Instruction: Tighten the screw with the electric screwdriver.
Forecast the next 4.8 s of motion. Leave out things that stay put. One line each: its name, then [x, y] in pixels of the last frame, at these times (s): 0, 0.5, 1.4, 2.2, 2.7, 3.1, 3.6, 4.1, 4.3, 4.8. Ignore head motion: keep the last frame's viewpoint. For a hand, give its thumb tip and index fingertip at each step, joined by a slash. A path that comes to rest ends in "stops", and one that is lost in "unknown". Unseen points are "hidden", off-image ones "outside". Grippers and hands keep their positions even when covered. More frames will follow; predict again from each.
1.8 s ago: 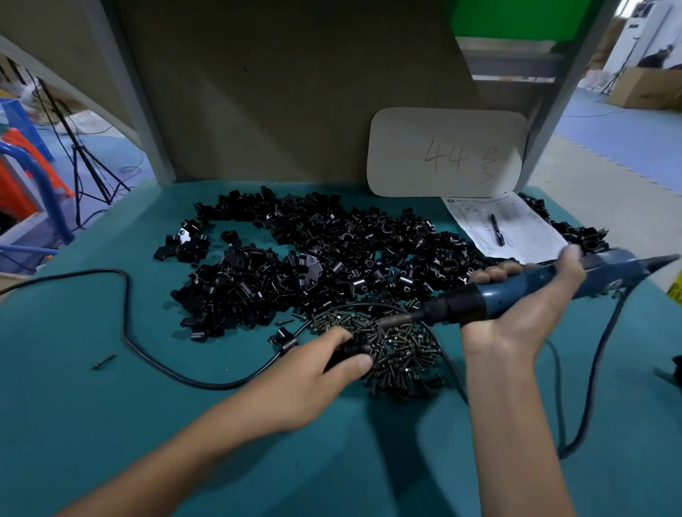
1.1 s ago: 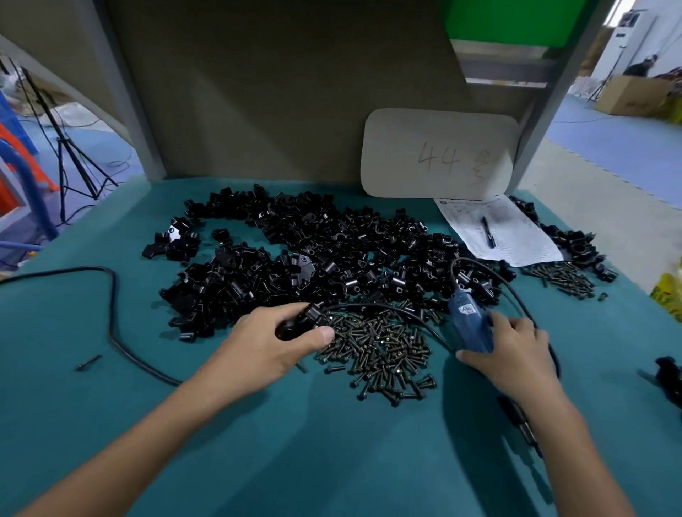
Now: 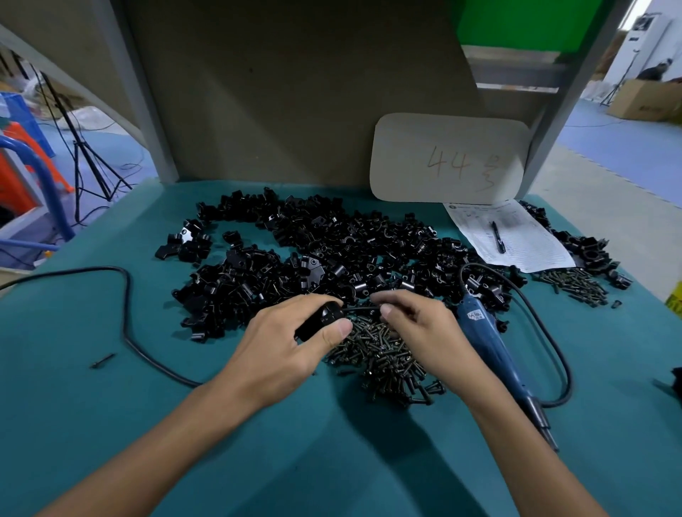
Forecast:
blue electric screwdriver: [501, 365] [501, 365] [496, 357] [509, 261] [506, 263] [510, 270] [503, 273] [494, 274] stops
black clamp assembly: [319, 321] [324, 322] [332, 323] [346, 339] [353, 357] [351, 345] [349, 345] [346, 348] [346, 347] [346, 355]
dark metal screw: [365, 310] [353, 308] [353, 311] [368, 322] [364, 337] hidden hidden hidden hidden hidden
left hand: [347, 322]/[347, 307] [353, 319]/[350, 314] [353, 329]/[329, 318] [378, 345]/[336, 330] [393, 372]/[352, 365] [375, 344]/[341, 335] [372, 343]/[337, 335] [369, 345]/[335, 339] [370, 346]/[336, 339] [372, 356]/[335, 349]
right hand: [383, 307]/[370, 297] [363, 303]/[355, 290] [466, 363]/[499, 324] [522, 196]/[521, 219] [522, 198]/[517, 217] [508, 222]/[519, 232] [499, 223]/[508, 236] [487, 226]/[500, 238] stops

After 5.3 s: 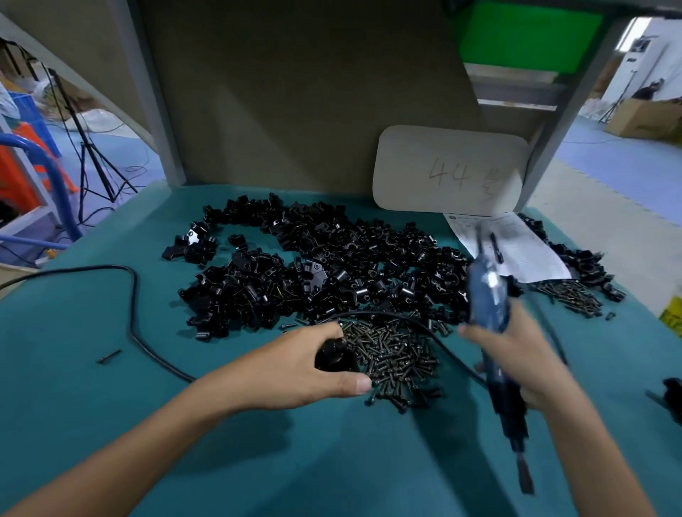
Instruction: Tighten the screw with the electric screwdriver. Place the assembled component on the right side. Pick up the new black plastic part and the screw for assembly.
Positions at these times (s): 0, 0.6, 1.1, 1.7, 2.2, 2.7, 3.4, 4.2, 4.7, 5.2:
blue electric screwdriver: [498, 352] [487, 378] stops
black clamp assembly: [336, 356] [408, 344] outside outside outside outside hidden hidden hidden hidden
black clamp half with flat plate: hidden hidden hidden hidden [262, 293] [250, 299] [329, 266] [344, 276] [347, 276] [356, 278]
black clamp half: hidden hidden hidden hidden [456, 297] [484, 283] [408, 302] [377, 277] [381, 268] [383, 267]
left hand: [375, 381]/[357, 358] [417, 370]/[410, 342] [388, 297]/[384, 274] [316, 270]/[303, 264] [279, 312]/[263, 276] [266, 316]/[262, 283] [339, 284]/[345, 271] [365, 281]/[363, 251] [386, 288]/[382, 253] [387, 282]/[391, 257]
right hand: [457, 332]/[479, 309] [406, 349]/[400, 319] [661, 439]/outside [635, 379]/outside [458, 305]/[456, 288] [480, 273]/[477, 273] [421, 298]/[407, 282] [392, 275]/[380, 261] [395, 285]/[385, 252] [396, 286]/[389, 251]

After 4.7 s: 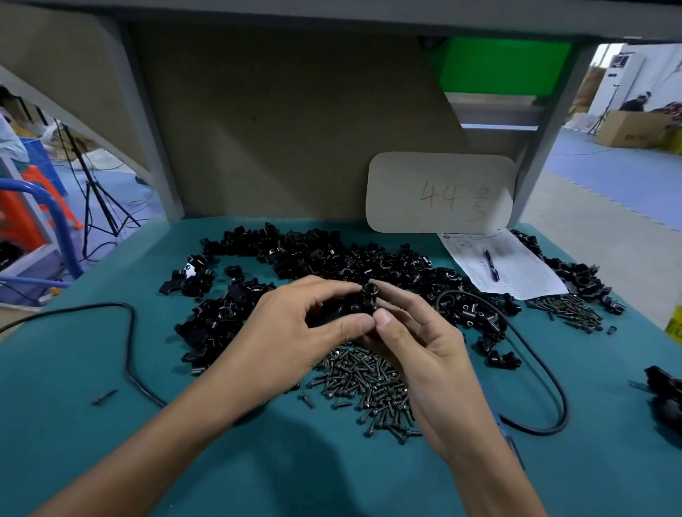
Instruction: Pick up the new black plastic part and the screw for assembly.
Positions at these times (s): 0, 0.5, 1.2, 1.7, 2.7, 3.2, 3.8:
black clamp half with flat plate: [332, 309] [339, 311] [333, 312] [336, 314] [308, 314] [319, 319] [326, 323]
black clamp half: [365, 300] [366, 299] [364, 295] [366, 296] [328, 298] [342, 305] [351, 309]
dark metal screw: hidden hidden hidden hidden [358, 333] [360, 314] [366, 312]
left hand: [370, 319]/[367, 283] [369, 314]/[374, 289] [371, 311]/[374, 274] [371, 311]/[376, 277] [336, 311]/[338, 287] [345, 317]/[349, 290] [355, 322]/[358, 291]
right hand: [379, 316]/[368, 283] [380, 317]/[371, 282] [382, 311]/[371, 275] [383, 312]/[373, 275] [363, 335]/[355, 333] [376, 312]/[357, 304] [367, 299]/[373, 336]

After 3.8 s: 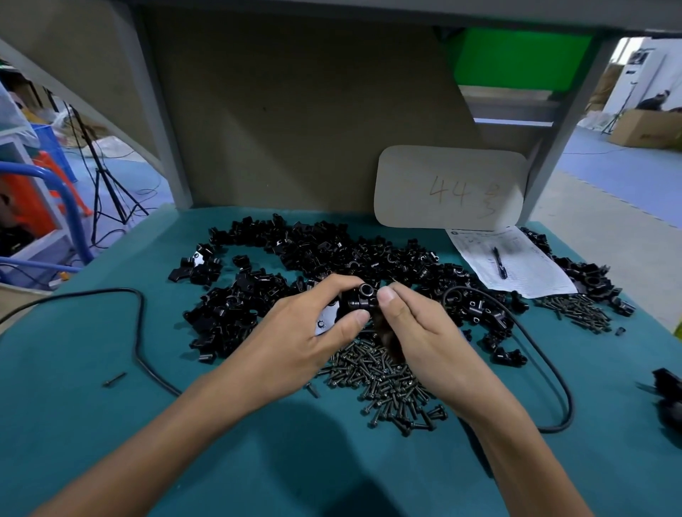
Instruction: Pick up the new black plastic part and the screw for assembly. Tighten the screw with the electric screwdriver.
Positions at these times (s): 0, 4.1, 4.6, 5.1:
blue electric screwdriver: hidden hidden [564, 294] [481, 373]
black clamp half with flat plate: [336, 312] [361, 353] [333, 361] [316, 345]
black clamp half: [361, 300] [372, 344] [343, 357] [324, 341]
left hand: [365, 313]/[369, 282] [385, 359]/[382, 341] [337, 344]/[354, 362] [349, 346]/[338, 334]

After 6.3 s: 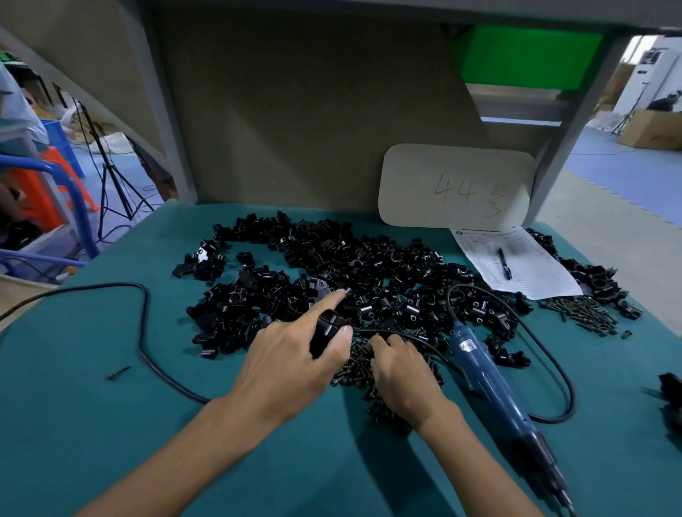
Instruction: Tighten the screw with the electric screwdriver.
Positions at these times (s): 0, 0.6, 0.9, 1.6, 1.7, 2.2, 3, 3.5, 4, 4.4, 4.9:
blue electric screwdriver: [502, 403] [502, 403] [502, 403] [502, 403] [502, 403] [502, 403] [502, 403] [502, 403] [502, 403] [492, 387] [524, 312]
black clamp half with flat plate: [324, 333] [339, 343] [337, 336] [337, 337] [336, 336] [338, 341] [341, 343] [347, 343] [347, 344] [331, 334] [329, 327]
black clamp half: [332, 324] [346, 334] [346, 329] [348, 329] [348, 328] [347, 333] [351, 335] [355, 335] [356, 336] [344, 326] [339, 320]
dark metal screw: hidden hidden hidden [361, 315] [358, 316] [357, 327] [359, 332] [358, 328] [357, 324] [356, 321] [351, 315]
left hand: [343, 326]/[347, 283] [354, 341]/[360, 288] [361, 337]/[353, 316] [357, 336]/[351, 310] [358, 335]/[352, 312] [359, 342]/[351, 324] [355, 346]/[345, 335] [361, 350]/[346, 347] [363, 355]/[353, 343] [364, 341]/[352, 319] [357, 326]/[343, 318]
right hand: [387, 356]/[376, 351] [386, 364]/[375, 362] [381, 368]/[372, 359] [369, 311]/[364, 302] [365, 315]/[360, 306] [364, 323]/[353, 326] [359, 326]/[387, 362] [363, 328]/[383, 362] [364, 323]/[380, 367] [466, 383]/[499, 367] [551, 250]/[512, 260]

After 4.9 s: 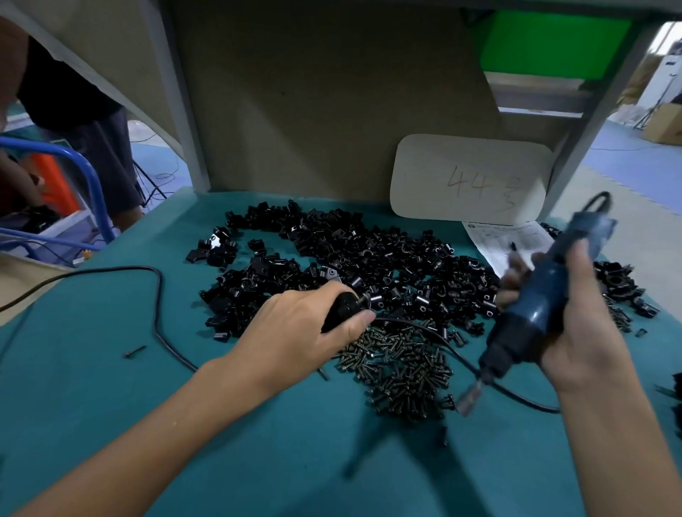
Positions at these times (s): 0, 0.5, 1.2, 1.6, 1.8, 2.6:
blue electric screwdriver: [538, 304] [509, 272] [511, 277] [513, 277] [508, 279] [500, 285]
black clamp half with flat plate: [341, 312] [356, 325] [362, 343] stops
black clamp half: [352, 305] [366, 319] [370, 337] stops
dark metal screw: [363, 301] [376, 312] hidden hidden hidden hidden
left hand: [369, 311]/[355, 305] [394, 339]/[365, 324] [393, 357]/[363, 348] [392, 351]/[364, 343] [390, 353]/[363, 343] [383, 351]/[359, 341]
right hand: [569, 241]/[528, 251] [549, 205]/[529, 234] [522, 221]/[523, 239] [518, 228]/[525, 242] [515, 226]/[520, 243] [506, 231]/[510, 249]

